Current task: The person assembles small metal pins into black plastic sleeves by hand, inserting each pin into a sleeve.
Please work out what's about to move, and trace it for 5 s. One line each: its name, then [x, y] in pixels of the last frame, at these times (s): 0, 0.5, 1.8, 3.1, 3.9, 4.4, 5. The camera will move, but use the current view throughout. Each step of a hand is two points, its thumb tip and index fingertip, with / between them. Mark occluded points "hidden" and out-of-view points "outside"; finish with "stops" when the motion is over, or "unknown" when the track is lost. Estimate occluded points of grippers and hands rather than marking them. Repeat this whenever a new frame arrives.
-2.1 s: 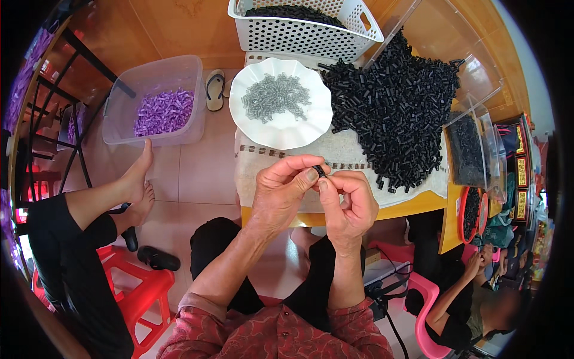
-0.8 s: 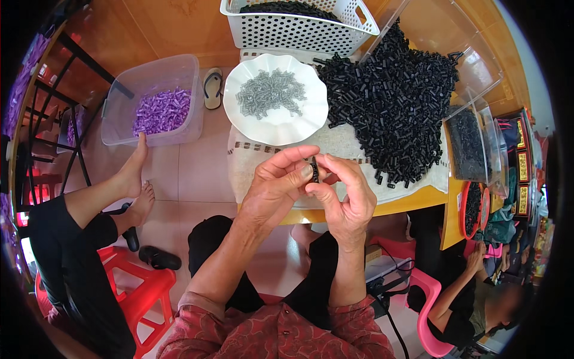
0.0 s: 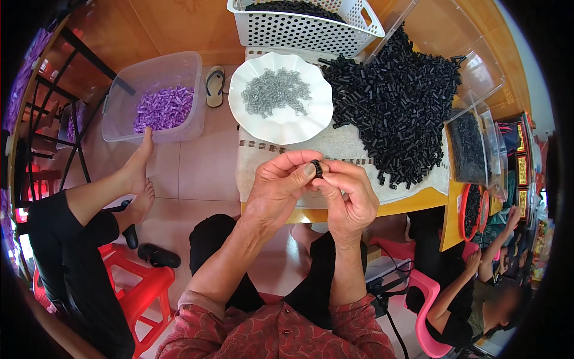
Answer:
black plastic sleeve: [317, 169] [321, 173] [327, 177] hidden hidden hidden hidden
left hand: [308, 167]/[318, 154] [315, 170]/[322, 150] [321, 195]/[330, 159] [321, 93]/[320, 93] [299, 170]/[299, 162] [297, 166]/[296, 163] [302, 164]/[307, 157]
right hand: [316, 179]/[327, 175] [315, 183]/[335, 161] [320, 184]/[339, 170] outside outside [397, 173]/[402, 159] [367, 151]/[361, 134]

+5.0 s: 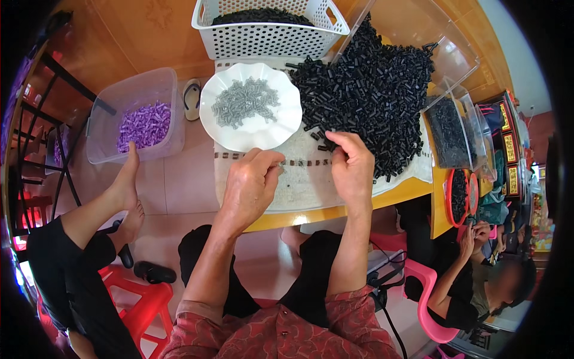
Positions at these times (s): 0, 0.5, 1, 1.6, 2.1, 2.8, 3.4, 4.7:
black plastic sleeve: hidden hidden hidden [311, 162] [311, 163] [295, 165] [293, 170] [291, 157]
small metal spring pin: hidden hidden hidden [289, 167] [282, 163] [289, 164] [314, 161] [311, 163]
left hand: [276, 170]/[279, 162] [273, 166]/[277, 160] [279, 168]/[284, 162] [284, 163]/[289, 162] [280, 162]/[283, 157] [282, 162]/[286, 152] [293, 178]/[289, 166] [285, 162]/[291, 144]
right hand: [341, 150]/[333, 133] [343, 152]/[335, 130] [343, 150]/[339, 139] [318, 170]/[314, 156] [313, 171]/[313, 157] [300, 171]/[302, 159] [318, 160]/[321, 158] [318, 165]/[319, 162]

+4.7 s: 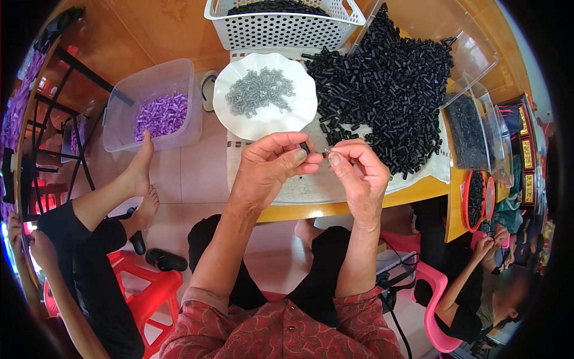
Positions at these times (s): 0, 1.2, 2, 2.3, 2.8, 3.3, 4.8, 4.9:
black plastic sleeve: [305, 148] [304, 147] [308, 152] [301, 147] [274, 131] [283, 137] [308, 150] [308, 150]
small metal spring pin: [326, 154] [311, 154] hidden hidden hidden hidden hidden hidden
left hand: [299, 152]/[305, 134] [293, 147]/[300, 135] [298, 150]/[306, 139] [289, 145]/[298, 136] [261, 132]/[269, 121] [272, 136]/[279, 125] [299, 148]/[307, 139] [299, 148]/[307, 139]
right hand: [333, 157]/[334, 154] [318, 162]/[319, 157] [317, 160]/[321, 157] [316, 158]/[321, 157] [317, 161]/[318, 160] [356, 149]/[357, 147] [345, 154]/[341, 146] [344, 154]/[340, 147]

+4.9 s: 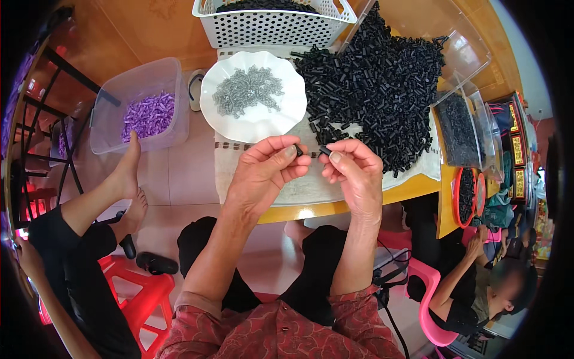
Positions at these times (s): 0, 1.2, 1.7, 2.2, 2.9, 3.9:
black plastic sleeve: [326, 151] [324, 168] [324, 168] [324, 168] [324, 168] hidden
right hand: [334, 154]/[330, 146] [335, 155]/[338, 144] [334, 145]/[336, 135] [343, 148]/[339, 138] [329, 135]/[333, 126] [323, 149]/[324, 143]

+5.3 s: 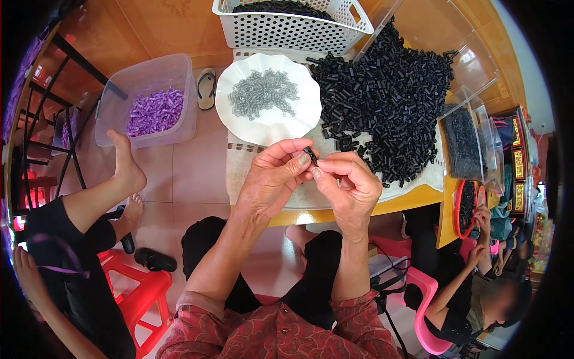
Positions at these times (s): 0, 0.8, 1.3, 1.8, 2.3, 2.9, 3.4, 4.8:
black plastic sleeve: [309, 154] [309, 155] [311, 156] [315, 162] [316, 164] [321, 169] hidden hidden
left hand: [300, 157]/[308, 141] [301, 156]/[308, 142] [303, 159]/[310, 144] [308, 162]/[314, 147] [309, 164]/[316, 140] [314, 185]/[320, 153] [303, 154]/[308, 136] [293, 171]/[293, 165]
right hand: [316, 174]/[321, 164] [314, 172]/[318, 163] [316, 170]/[321, 164] [317, 172]/[332, 160] [310, 174]/[322, 155] [316, 174]/[331, 161] [311, 173]/[323, 147] [365, 154]/[367, 149]

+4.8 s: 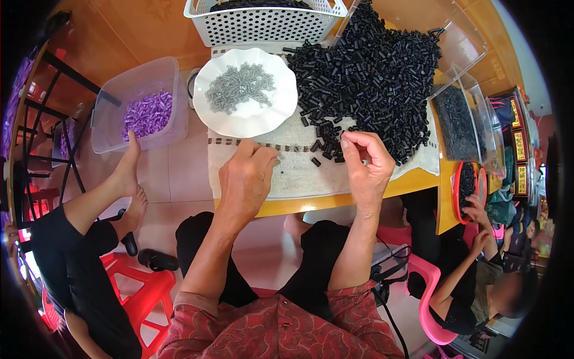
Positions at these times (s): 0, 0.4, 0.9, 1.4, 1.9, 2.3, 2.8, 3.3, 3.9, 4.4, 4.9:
black plastic sleeve: [316, 162] [316, 162] [316, 161] [302, 166] [304, 167] [304, 165] [296, 160] [297, 165] [283, 155] [286, 156] [291, 158]
small metal spring pin: hidden hidden [287, 160] [292, 164] [320, 147] [322, 148] [306, 161] hidden hidden hidden hidden
left hand: [274, 161]/[273, 155] [272, 159]/[270, 155] [279, 161]/[282, 153] [285, 162]/[288, 148] [298, 169]/[300, 159] [300, 171]/[301, 161] [289, 163]/[295, 153] [291, 167]/[298, 157] [272, 156]/[283, 148] [275, 156]/[285, 149] [282, 160]/[290, 150]
right hand: [347, 139]/[348, 133] [342, 149]/[343, 143] [324, 168]/[325, 159] [301, 170]/[302, 159] [324, 150]/[325, 146] [326, 152]/[326, 148] [312, 164]/[314, 158] [305, 168]/[308, 164] [353, 141]/[356, 136] [334, 150]/[336, 145] [320, 149]/[323, 146]

